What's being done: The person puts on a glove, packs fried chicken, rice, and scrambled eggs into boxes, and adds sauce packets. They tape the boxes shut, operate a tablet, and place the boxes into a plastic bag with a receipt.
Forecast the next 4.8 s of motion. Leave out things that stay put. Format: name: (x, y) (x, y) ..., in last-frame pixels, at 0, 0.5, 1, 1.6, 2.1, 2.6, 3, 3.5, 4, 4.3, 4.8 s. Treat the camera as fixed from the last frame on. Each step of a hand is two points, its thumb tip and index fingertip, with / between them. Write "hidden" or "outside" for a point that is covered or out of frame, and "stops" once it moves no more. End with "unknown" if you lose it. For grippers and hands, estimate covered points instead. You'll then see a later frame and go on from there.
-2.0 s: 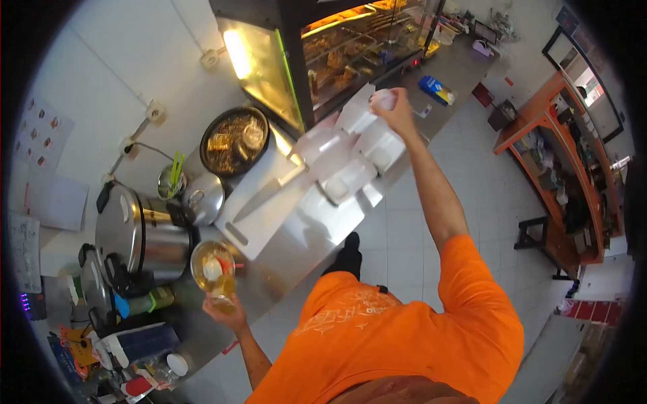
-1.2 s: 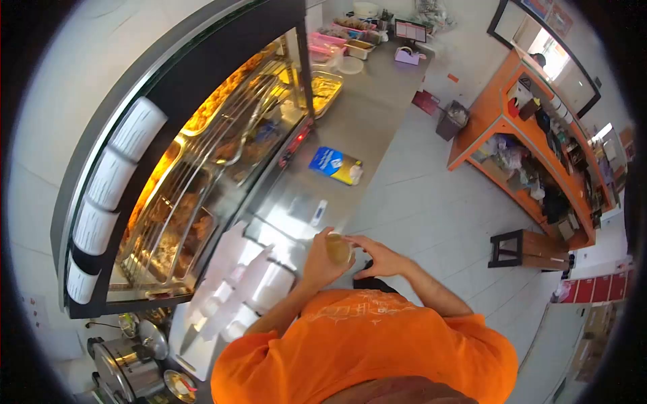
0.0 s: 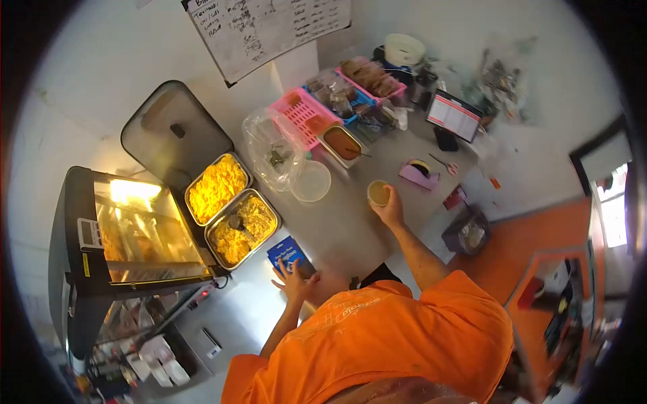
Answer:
plastic cup of yellow sauce: (379, 193) (366, 196) stops
blue and yellow glove box: (291, 261) (291, 265) (291, 265) (291, 265) (291, 265) (292, 266) (290, 263) (290, 265) (296, 258) (325, 196) (325, 187)
round translucent plastic lid: (309, 181) (309, 181) (307, 195) (227, 332) (201, 337) (193, 337) stops
purple tape dispenser: (419, 174) (411, 164) (417, 149) stops
clear disposable glove: hidden hidden hidden hidden hidden (299, 290) (306, 280) (321, 275) (292, 307) (322, 361) (302, 372)
left hand: (319, 278)/(299, 261) (316, 208)/(307, 214) (307, 216)/(303, 219) (245, 341)/(241, 343) (212, 345)/(212, 344) (223, 328)/(217, 333) (309, 285)/(302, 273) (308, 285)/(306, 268) (298, 322)/(294, 316) (320, 368)/(311, 358) (300, 377)/(290, 379)
right hand: (372, 203)/(385, 185) (411, 167)/(415, 146) (408, 141)/(420, 128) (351, 164)/(349, 158) (298, 255)/(296, 250) (301, 287)/(300, 280) (294, 285)/(293, 282) (313, 251)/(310, 249) (313, 285)/(297, 270) (317, 221)/(317, 202) (288, 284)/(279, 274)

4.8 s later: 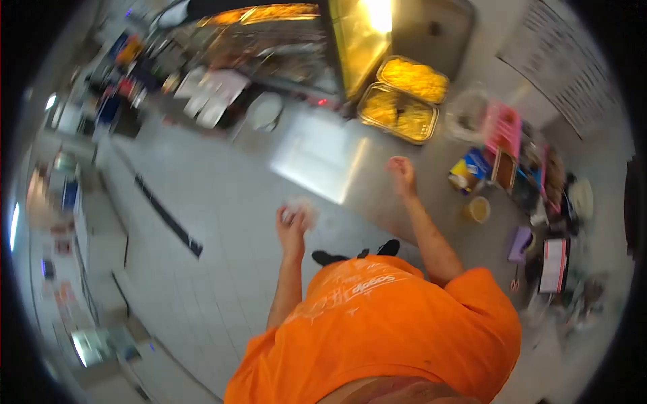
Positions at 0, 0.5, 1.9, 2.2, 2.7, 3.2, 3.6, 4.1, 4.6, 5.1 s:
clear disposable glove: (299, 215) (227, 215) (172, 139) (173, 123) (179, 115) (185, 95) hidden hidden hidden hidden
sliding glass warmer door: hidden hidden (223, 44) (223, 44) (223, 44) (223, 44) (213, 45) (237, 53) (255, 43) (255, 43)
left hand: (299, 213)/(289, 205) (208, 226)/(198, 216) (166, 143)/(166, 143) (165, 126)/(165, 126) (163, 124)/(166, 115) (170, 105)/(171, 97) (167, 99)/(168, 89) (164, 103)/(168, 95) (168, 95)/(175, 88) (182, 77)/(190, 76)
right hand: (389, 166)/(390, 156) (236, 207)/(234, 201) (164, 142)/(168, 144) (170, 120)/(175, 120) (179, 107)/(179, 107) (186, 80)/(193, 83) (180, 69)/(187, 65) (202, 52)/(206, 55) (208, 49)/(208, 50) (212, 60)/(216, 59)

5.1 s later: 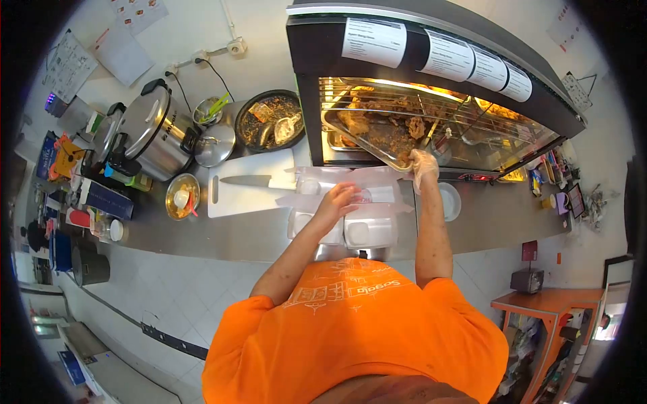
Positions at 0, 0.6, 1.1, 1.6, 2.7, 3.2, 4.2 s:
fried chicken piece: hidden (373, 128) (391, 149) (377, 228) (381, 233) stops
fried chicken piece: hidden hidden (363, 117) (363, 117) (362, 168) (326, 191) (326, 191)
left hand: (351, 190)/(355, 185) (310, 210)/(304, 205) (297, 237)/(293, 229) (301, 234)/(293, 229) (311, 214)/(303, 195) (311, 218)/(309, 206) (303, 239)/(288, 220)
right hand: (407, 152)/(407, 151) (358, 134)/(371, 122) (402, 142)/(392, 148) (380, 230)/(388, 224) (370, 163)/(370, 162) (341, 161)/(351, 160) (380, 117)/(389, 113)

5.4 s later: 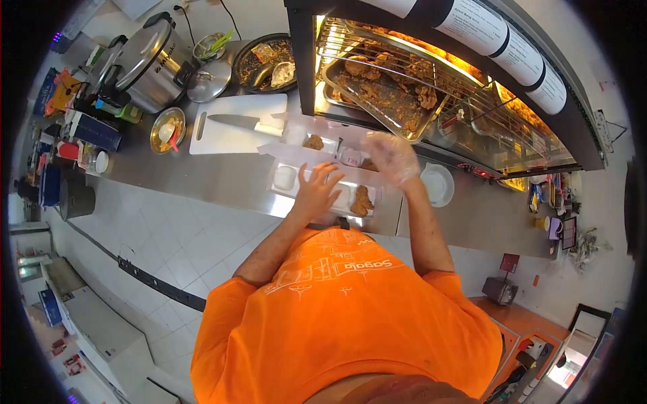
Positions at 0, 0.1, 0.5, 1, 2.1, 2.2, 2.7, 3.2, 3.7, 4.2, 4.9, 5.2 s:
fried chicken piece: (359, 68) (359, 68) (354, 71) (302, 164) (298, 178) stops
dark stone pestle: (262, 76) (262, 76) (262, 76) (262, 76) (234, 70) (238, 109) (309, 180) (294, 171) (300, 181) (310, 179) (328, 191) (361, 202)
left hand: (339, 191)/(342, 176) (324, 193)/(325, 176) (274, 199)/(267, 182) (251, 196)/(245, 180) (211, 175)/(212, 165) (222, 175)/(226, 169) (270, 179)/(270, 180) (269, 181)/(269, 180) (272, 185)/(267, 182) (274, 185)/(267, 185) (271, 183)/(265, 182) (273, 179)/(266, 176)
right hand: (372, 148)/(365, 138) (371, 121)/(372, 116) (361, 75)/(368, 68) (300, 176)/(306, 160) (231, 77)/(246, 70) (231, 113)/(249, 102) (299, 177)/(312, 178) (288, 172)/(300, 168) (293, 181)/(304, 178) (300, 178)/(314, 178) (327, 189)/(339, 187) (355, 195)/(368, 196)

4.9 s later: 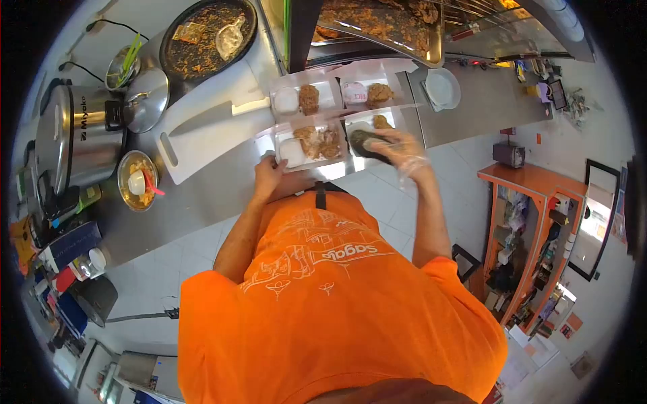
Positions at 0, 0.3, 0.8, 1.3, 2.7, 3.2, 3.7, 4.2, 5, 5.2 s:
dark stone pestle: (369, 144) (388, 134) (390, 130) (388, 133) (423, 93) (381, 89) (375, 89) (397, 86) (308, 93) (316, 85)
red and white takeaway box: (373, 133) (373, 133) (373, 133) (373, 133) (393, 131) (388, 130) (391, 130) (393, 128) (372, 138) (372, 138)
left hand: (286, 160)/(278, 162) (289, 156)/(277, 156) (291, 161)/(280, 163) (296, 159)/(274, 152) (370, 143)/(374, 130) (367, 141)/(372, 125) (373, 145)/(373, 124) (373, 147)/(372, 124) (324, 163)/(318, 141) (308, 160)/(302, 139)
right hand: (373, 145)/(377, 134) (382, 131)/(391, 125) (389, 134)/(390, 124) (389, 142)/(391, 125) (428, 104)/(428, 92) (382, 105)/(373, 88) (379, 96)/(376, 91) (403, 92)/(398, 85) (305, 98)/(311, 90) (306, 93)/(320, 86)

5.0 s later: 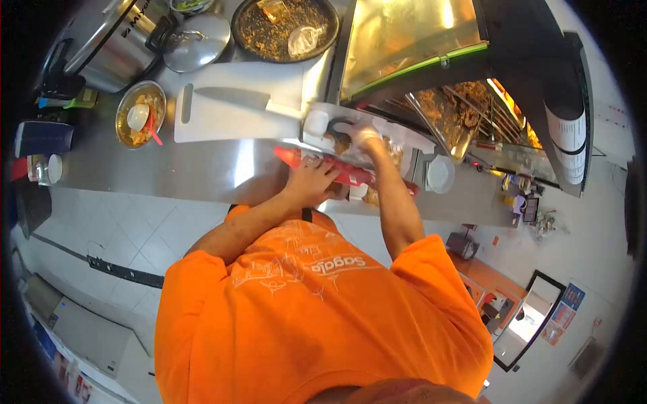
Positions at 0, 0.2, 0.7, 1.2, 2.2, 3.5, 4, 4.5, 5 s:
metal tray of fried chicken: (447, 116) (447, 116) (447, 116) (447, 116) (447, 116) (454, 115) (467, 117) (451, 88) (467, 98)
dark stone pestle: (342, 128) (358, 128) (350, 133) (355, 125) (343, 139) (293, 47) stops
left hand: (333, 197)/(336, 176) (320, 188)/(325, 167) (323, 192)/(327, 171) (317, 188)/(320, 168) (317, 177)/(321, 160) (279, 138)/(268, 120) (288, 169)/(273, 156) (289, 172)/(275, 161) (276, 173)/(262, 163)
right hand: (339, 132)/(343, 126) (350, 131)/(359, 130) (344, 134)/(346, 129) (350, 130)/(349, 123) (351, 158)/(348, 149) (437, 131)/(444, 132) (435, 136)/(448, 122) (415, 87)/(412, 84) (483, 139)/(488, 142)

